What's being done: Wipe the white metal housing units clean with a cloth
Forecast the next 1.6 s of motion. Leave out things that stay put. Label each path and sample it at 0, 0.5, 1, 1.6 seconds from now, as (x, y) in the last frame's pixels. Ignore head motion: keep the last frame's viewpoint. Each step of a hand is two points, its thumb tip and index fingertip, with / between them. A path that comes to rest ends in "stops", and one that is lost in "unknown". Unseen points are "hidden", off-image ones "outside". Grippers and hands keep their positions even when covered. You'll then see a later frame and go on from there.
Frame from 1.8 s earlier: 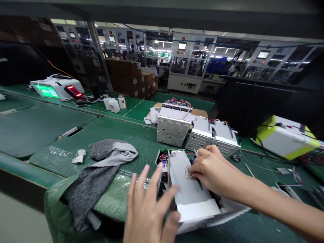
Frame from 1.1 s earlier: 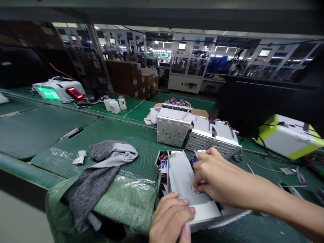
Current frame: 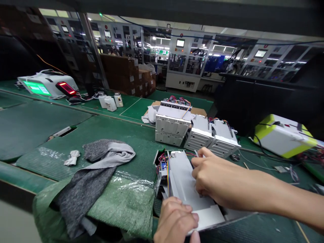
small grey-white wiping cloth: (200, 193) (193, 174) (182, 155) (192, 204)
left hand: (190, 226)/(199, 226) (190, 227)/(197, 223) (188, 221)/(197, 225) (160, 215)/(170, 213)
right hand: (202, 186)/(209, 196) (197, 175)/(203, 184) (186, 154)/(182, 159) (200, 219)/(199, 228)

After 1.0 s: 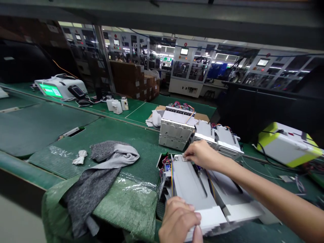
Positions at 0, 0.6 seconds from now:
small grey-white wiping cloth: (185, 159) (197, 206)
left hand: (193, 221)/(201, 225) (165, 214)/(174, 214)
right hand: (190, 158)/(186, 162) (204, 220)/(203, 229)

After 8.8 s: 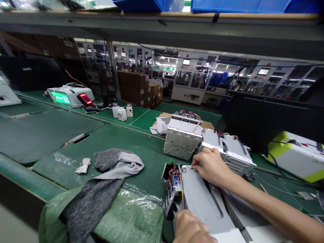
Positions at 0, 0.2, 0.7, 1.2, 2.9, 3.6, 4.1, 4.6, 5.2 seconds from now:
small grey-white wiping cloth: (195, 168) (197, 174) (196, 168) (199, 171) (259, 192) (288, 217) (256, 217) (266, 220) (284, 235)
right hand: (196, 165)/(194, 170) (196, 168)/(195, 172) (196, 166)/(195, 171) (194, 163)/(193, 165) (261, 185)/(252, 184) (299, 218)/(281, 210) (252, 214)/(252, 217) (279, 217)/(270, 213) outside/(277, 211)

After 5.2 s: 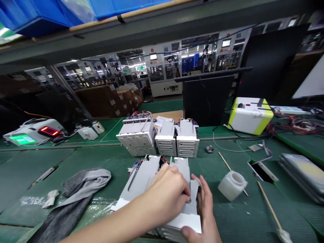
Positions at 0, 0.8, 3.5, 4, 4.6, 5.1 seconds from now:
small grey-white wiping cloth: (188, 199) (187, 183) (188, 170) (185, 195) (182, 193) (183, 189)
left hand: (187, 196)/(191, 199) (185, 178)/(190, 183) (184, 170)/(188, 174) (180, 191)/(185, 196) (179, 191)/(183, 194) (180, 189)/(183, 190)
right hand: (182, 224)/(200, 179) (182, 218)/(199, 179) (180, 216)/(199, 182) (175, 222)/(197, 182) (179, 219)/(197, 183) (180, 218)/(197, 183)

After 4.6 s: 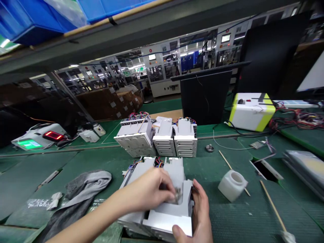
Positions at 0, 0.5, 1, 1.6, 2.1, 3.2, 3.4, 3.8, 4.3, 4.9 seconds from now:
small grey-white wiping cloth: (177, 194) (178, 191) (179, 168) (171, 165) (166, 171) (171, 174) (170, 162) (166, 199) (176, 201) (169, 195)
left hand: (174, 193)/(178, 196) (176, 191)/(179, 192) (178, 173)/(182, 174) (174, 165)/(172, 165) (169, 170)/(169, 172) (175, 177)/(176, 174) (172, 161)/(172, 160) (164, 192)/(165, 172) (143, 187)/(149, 184) (139, 179)/(148, 170)
right hand: (174, 222)/(194, 183) (175, 220)/(194, 184) (178, 217)/(196, 183) (176, 218)/(194, 185) (177, 217)/(195, 186) (178, 218)/(192, 185) (195, 209)/(198, 184) (174, 207)/(162, 192) (181, 197)/(176, 199) (173, 193)/(166, 194)

